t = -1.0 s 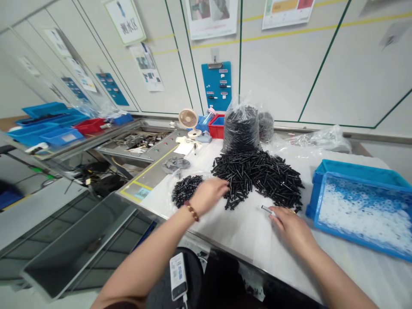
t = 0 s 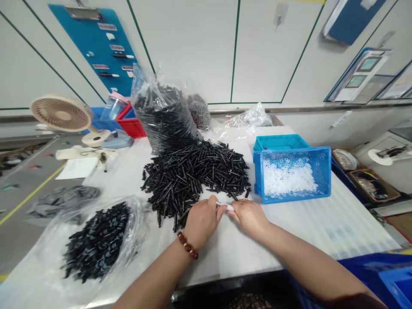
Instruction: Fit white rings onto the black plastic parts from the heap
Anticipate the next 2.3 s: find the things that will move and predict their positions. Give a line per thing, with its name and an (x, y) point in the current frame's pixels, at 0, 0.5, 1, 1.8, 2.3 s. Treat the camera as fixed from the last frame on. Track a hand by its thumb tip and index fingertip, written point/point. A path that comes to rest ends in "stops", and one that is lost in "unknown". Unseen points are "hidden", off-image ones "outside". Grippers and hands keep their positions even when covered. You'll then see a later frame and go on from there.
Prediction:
white pen-shaped tool: (229, 207) (228, 199) (232, 197) (234, 201) (230, 209)
black plastic part: hidden hidden hidden (219, 199) (219, 209)
left hand: (222, 204)/(215, 207) (191, 190)/(186, 179) (208, 201)/(212, 201) (213, 201)/(215, 200) (222, 210)/(223, 212)
right hand: (226, 211)/(233, 211) (231, 204)/(225, 197) (233, 201)/(225, 192) (231, 203)/(236, 210) (227, 213)/(232, 213)

